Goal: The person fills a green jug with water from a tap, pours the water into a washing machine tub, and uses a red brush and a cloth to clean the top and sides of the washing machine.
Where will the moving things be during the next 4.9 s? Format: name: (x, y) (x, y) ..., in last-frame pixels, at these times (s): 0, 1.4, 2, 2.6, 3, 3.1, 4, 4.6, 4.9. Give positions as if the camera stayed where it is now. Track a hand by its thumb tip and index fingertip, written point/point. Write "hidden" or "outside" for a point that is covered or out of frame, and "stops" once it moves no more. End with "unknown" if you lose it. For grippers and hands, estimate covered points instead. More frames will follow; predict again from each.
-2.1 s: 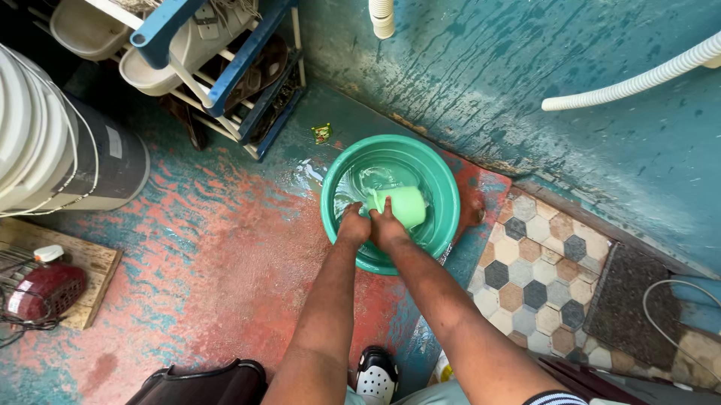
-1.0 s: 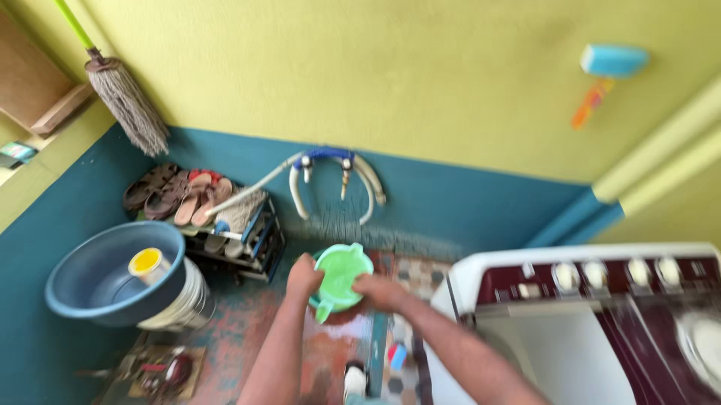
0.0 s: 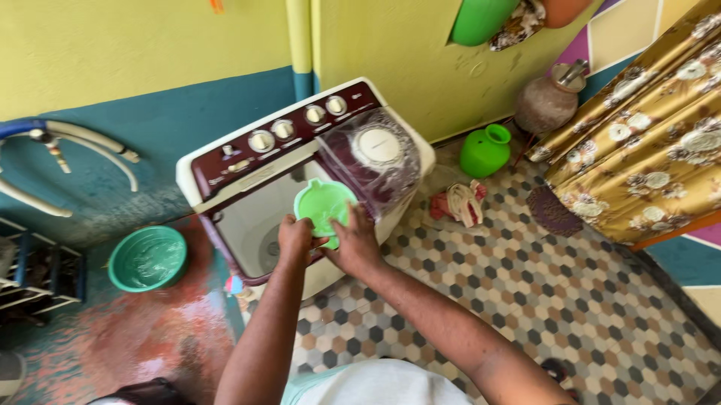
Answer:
light green plastic jug: (324, 209) (418, 121) (432, 124) (441, 146) (436, 150) (434, 152) (448, 130) (466, 111) (459, 135)
plastic-wrapped maroon spin tub lid: (373, 155) (373, 155) (373, 155) (373, 155) (373, 155) (373, 155) (379, 170) (371, 105) (367, 98)
left hand: (310, 222)/(307, 218) (375, 131)/(352, 121) (411, 157)/(392, 147) (434, 181)/(416, 173) (395, 227)/(375, 222) (392, 229)/(372, 225) (371, 219)/(370, 222) (349, 110)/(326, 102) (343, 112)/(321, 100)
right hand: (321, 250)/(332, 219) (446, 121)/(436, 119) (454, 115)/(445, 116) (462, 134)/(451, 136) (462, 141)/(451, 142) (458, 144)/(448, 145) (482, 122)/(470, 124) (496, 111)/(486, 111) (486, 135)/(478, 133)

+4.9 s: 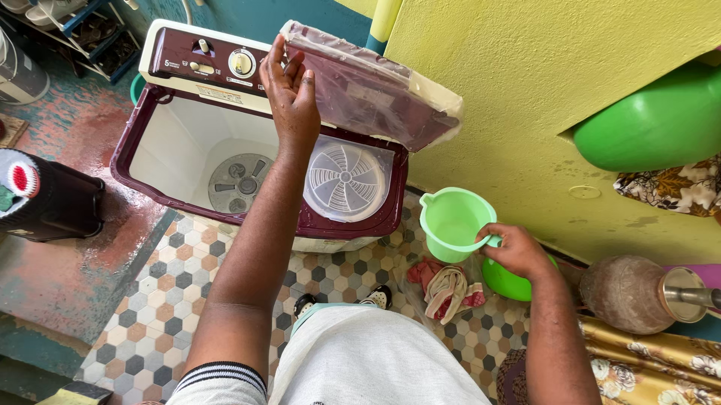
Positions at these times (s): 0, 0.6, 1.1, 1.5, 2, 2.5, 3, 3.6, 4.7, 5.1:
light green plastic jug: (456, 224) (430, 224) (413, 216) (390, 206) (379, 214) (411, 232) (416, 230) (381, 202) (405, 190) (412, 197)
translucent inner spin tub cover: (346, 178) (346, 178) (346, 178) (346, 178) (358, 157) (369, 117) hidden hidden hidden hidden
left hand: (306, 75)/(280, 36) (294, 74)/(279, 66) (295, 158)/(294, 159) (337, 221)/(346, 200) (346, 209)/(356, 195) (349, 126)/(363, 111) (332, 140)/(343, 121) (352, 162)/(359, 166) (339, 157)/(338, 160) (311, 185)/(318, 173)
right hand: (483, 251)/(478, 241) (451, 249)/(450, 239) (436, 237)/(435, 229) (410, 229)/(408, 217) (389, 243)/(392, 236) (419, 268)/(418, 258) (426, 259)/(428, 250) (395, 226)/(396, 220) (417, 218)/(417, 209) (418, 226)/(420, 219)

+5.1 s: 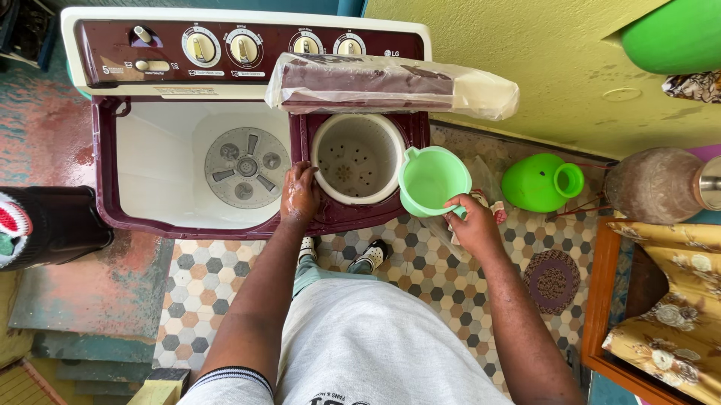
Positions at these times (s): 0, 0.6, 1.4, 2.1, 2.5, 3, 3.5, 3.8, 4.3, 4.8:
light green plastic jug: (434, 182) (434, 187) (432, 184) (429, 192) (374, 210) (399, 203) (378, 207) (381, 185) (407, 230) (403, 200)
left hand: (312, 184)/(315, 169) (313, 186)/(314, 169) (337, 206)/(325, 182) (325, 214)/(326, 184) (318, 186)/(306, 157) (328, 195)/(319, 176) (342, 167)/(346, 162) (358, 139)/(368, 126) (371, 180)/(369, 183) (382, 159)/(390, 153)
right hand: (447, 216)/(448, 206) (445, 220)/(447, 210) (439, 219)/(442, 207) (443, 223)/(448, 211) (386, 222)/(380, 208) (420, 232)/(419, 219) (389, 198)/(386, 193) (396, 205)/(398, 196) (411, 232)/(412, 222) (418, 213)/(419, 206)

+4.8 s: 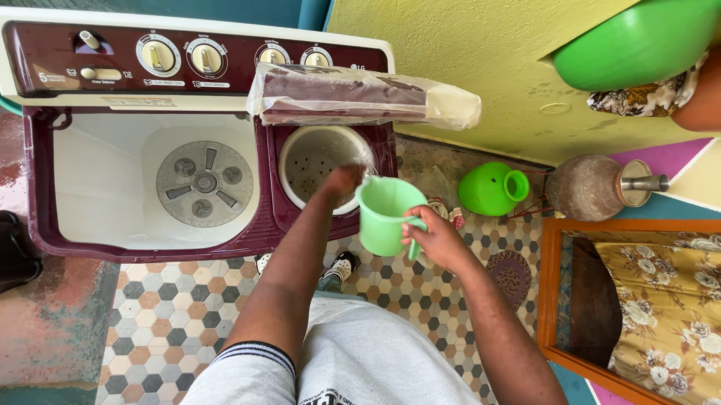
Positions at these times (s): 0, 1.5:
light green plastic jug: (390, 215) (424, 174)
left hand: (361, 174)/(368, 168) (350, 179)/(344, 173)

